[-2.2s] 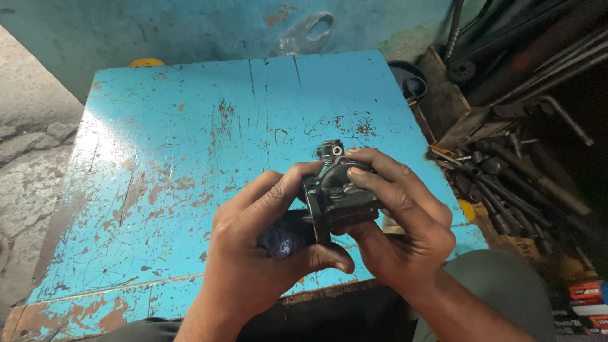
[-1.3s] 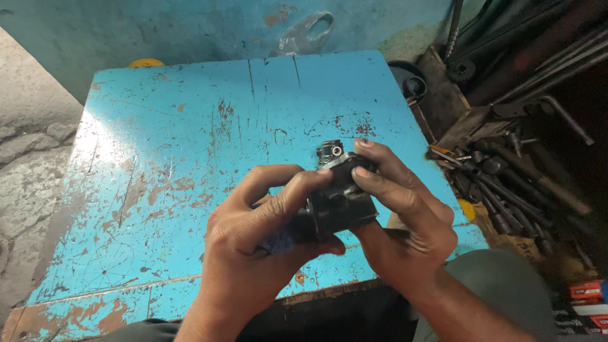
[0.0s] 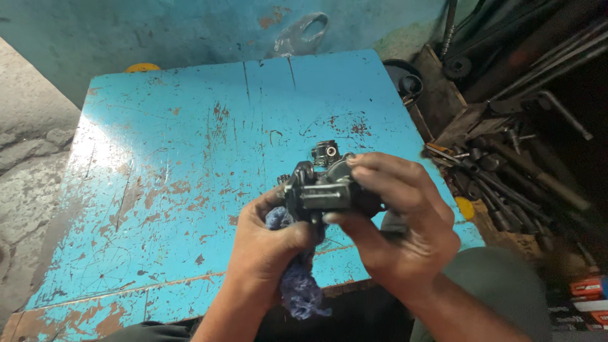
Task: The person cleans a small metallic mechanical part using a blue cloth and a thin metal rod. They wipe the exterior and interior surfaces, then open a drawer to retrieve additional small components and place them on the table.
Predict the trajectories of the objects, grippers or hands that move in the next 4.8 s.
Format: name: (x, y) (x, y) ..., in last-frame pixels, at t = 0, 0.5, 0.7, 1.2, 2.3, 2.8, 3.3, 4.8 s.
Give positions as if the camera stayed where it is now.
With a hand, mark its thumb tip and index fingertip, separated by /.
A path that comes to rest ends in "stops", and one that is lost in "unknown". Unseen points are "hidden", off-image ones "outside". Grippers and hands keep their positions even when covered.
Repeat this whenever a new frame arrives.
metal pump housing with lever: (328, 193) (336, 196) (339, 197) (346, 200) (339, 203) (332, 199) (327, 194) (301, 191)
blue cloth: (296, 276) (299, 270) (301, 270) (305, 267) (307, 266) (306, 270) (303, 264) (284, 259)
left hand: (314, 226)/(315, 196) (295, 189)/(330, 213) (298, 190)/(335, 223) (318, 207)/(333, 200) (307, 202)/(329, 212) (296, 188)/(319, 209) (294, 182)/(319, 202) (282, 205)/(293, 190)
right hand: (330, 217)/(362, 173) (361, 175)/(351, 177) (366, 169)/(354, 184) (371, 168)/(358, 179) (368, 167)/(348, 188) (355, 152)/(338, 180) (352, 148)/(334, 177) (309, 222)/(310, 162)

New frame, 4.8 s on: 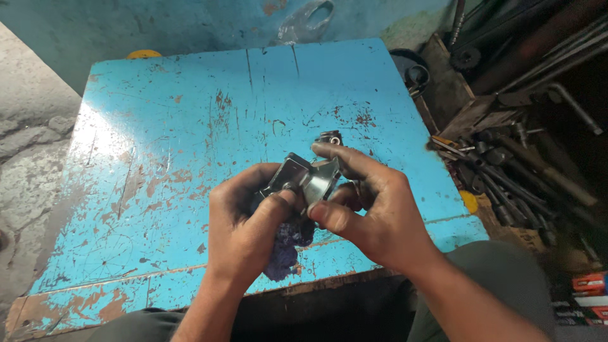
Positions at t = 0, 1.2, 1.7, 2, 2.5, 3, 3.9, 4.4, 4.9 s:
metal pump housing with lever: (306, 181) (306, 149) (275, 143) (269, 142) (265, 133) (291, 146) (318, 167) (335, 159) (353, 182)
blue cloth: (287, 249) (284, 238) (285, 218) (281, 206) (297, 196) (295, 201) (289, 219) (281, 204) (289, 237)
left hand: (286, 194)/(297, 179) (301, 172)/(290, 147) (273, 161)/(276, 150) (264, 160)/(272, 146) (230, 166)/(270, 140) (264, 165)/(294, 152) (254, 151)/(312, 196) (258, 150)/(294, 182) (295, 180)/(313, 170)
right hand: (314, 212)/(315, 150) (333, 165)/(326, 147) (319, 173)/(321, 137) (278, 227)/(270, 202) (323, 181)/(310, 173) (301, 214)/(296, 188) (351, 167)/(333, 138) (365, 152)/(334, 143) (362, 156)/(347, 171)

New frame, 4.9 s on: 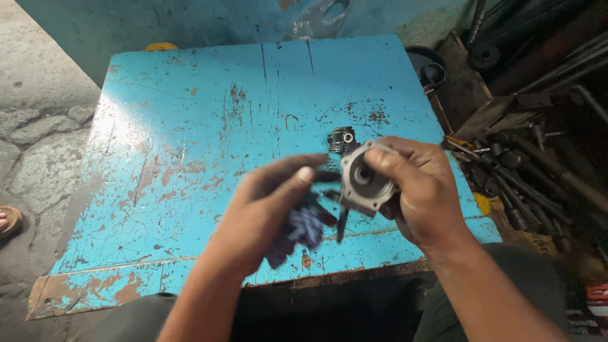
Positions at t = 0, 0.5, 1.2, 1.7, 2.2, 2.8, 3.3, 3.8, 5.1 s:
metal pump housing with lever: (366, 179) (333, 190) (311, 176) (311, 159) (281, 140) (312, 182) (315, 181) (325, 182) (324, 179)
blue cloth: (299, 231) (320, 243) (296, 227) (302, 217) (334, 194) (335, 171) (343, 175) (350, 196) (382, 192)
left hand: (307, 174)/(325, 166) (308, 172)/(338, 172) (251, 161)/(313, 156) (261, 157)/(319, 161) (279, 153)/(282, 134) (299, 165)/(311, 162) (302, 166)/(312, 163) (314, 180)/(314, 162) (310, 172)/(320, 157)
right hand: (375, 152)/(359, 168) (340, 172)/(332, 160) (312, 261)/(325, 129) (299, 242)/(345, 123) (334, 210)/(314, 190) (324, 191)/(325, 165) (326, 180)/(331, 172) (339, 184)/(331, 169) (386, 150)/(362, 177)

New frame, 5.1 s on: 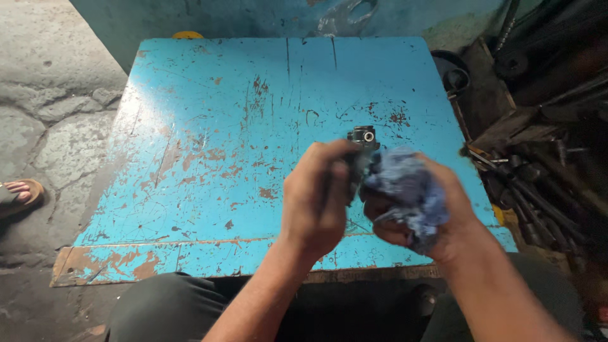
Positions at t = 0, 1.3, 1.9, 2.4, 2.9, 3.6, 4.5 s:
metal pump housing with lever: (353, 171) (355, 189) (356, 205) (357, 213) (358, 217) (354, 211) (351, 212)
blue cloth: (407, 190) (420, 179) (413, 192) (416, 198) (422, 210) (415, 201) (411, 202)
left hand: (341, 163)/(351, 149) (339, 175)/(365, 169) (344, 180)/(368, 192) (348, 191)/(372, 202) (348, 195)/(373, 204) (343, 188)/(370, 200) (340, 190)/(367, 201)
right hand: (414, 148)/(387, 173) (396, 180)/(399, 148) (393, 207)/(382, 175) (392, 227)/(392, 193) (394, 229)/(399, 209) (388, 223)/(392, 194) (386, 224)/(381, 179)

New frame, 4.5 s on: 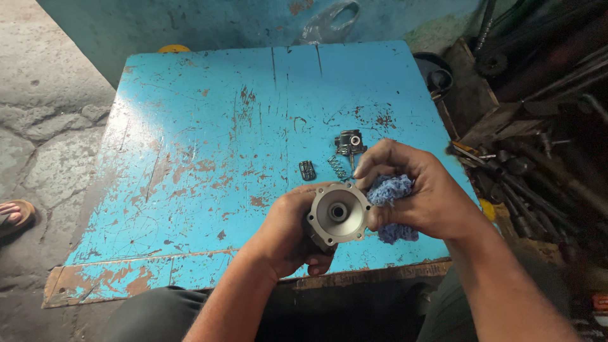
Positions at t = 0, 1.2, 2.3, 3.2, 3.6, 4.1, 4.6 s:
metal pump housing with lever: (337, 215) (338, 214) (355, 200) (310, 178) (303, 191) (287, 157) (290, 143)
blue cloth: (392, 201) (398, 204) (413, 168) (339, 166) (314, 194) (379, 164) (297, 183)
left hand: (325, 193)/(352, 203) (322, 191)/(348, 202) (337, 186)/(362, 187) (288, 154)/(311, 157) (284, 166)/(291, 170) (240, 151)/(292, 143) (237, 150)/(288, 140)
right hand: (369, 225)/(363, 181) (368, 224)/(378, 204) (428, 109)/(412, 124) (328, 189)/(321, 166) (314, 211)/(306, 199) (404, 149)/(391, 126) (316, 239)/(301, 212)

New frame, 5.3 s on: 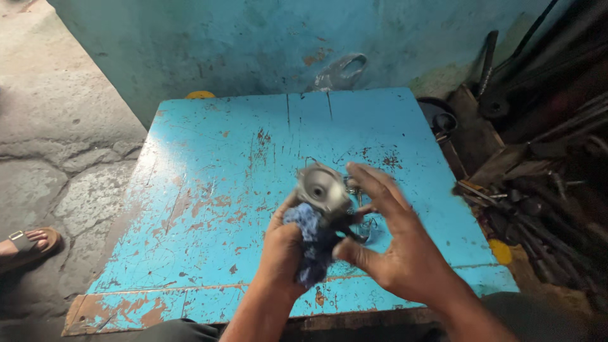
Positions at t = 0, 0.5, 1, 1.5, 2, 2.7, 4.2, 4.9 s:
metal pump housing with lever: (323, 192) (339, 228) (336, 237) (339, 235) (334, 244) (327, 241) (322, 229) (350, 238)
blue cloth: (310, 239) (298, 246) (315, 279) hidden hidden hidden (329, 264) (349, 272)
left hand: (317, 227)/(324, 181) (310, 231)/(335, 212) (313, 191)/(347, 224) (317, 221)/(343, 221) (313, 230)/(322, 246) (301, 232)/(327, 221) (310, 206)/(339, 208) (318, 197)/(368, 232)
right hand: (337, 257)/(356, 172) (317, 303)/(341, 190) (315, 284)/(344, 201) (327, 265)/(345, 196) (321, 315)/(347, 206) (319, 316)/(341, 205) (351, 206)/(342, 196) (351, 213)/(338, 195)

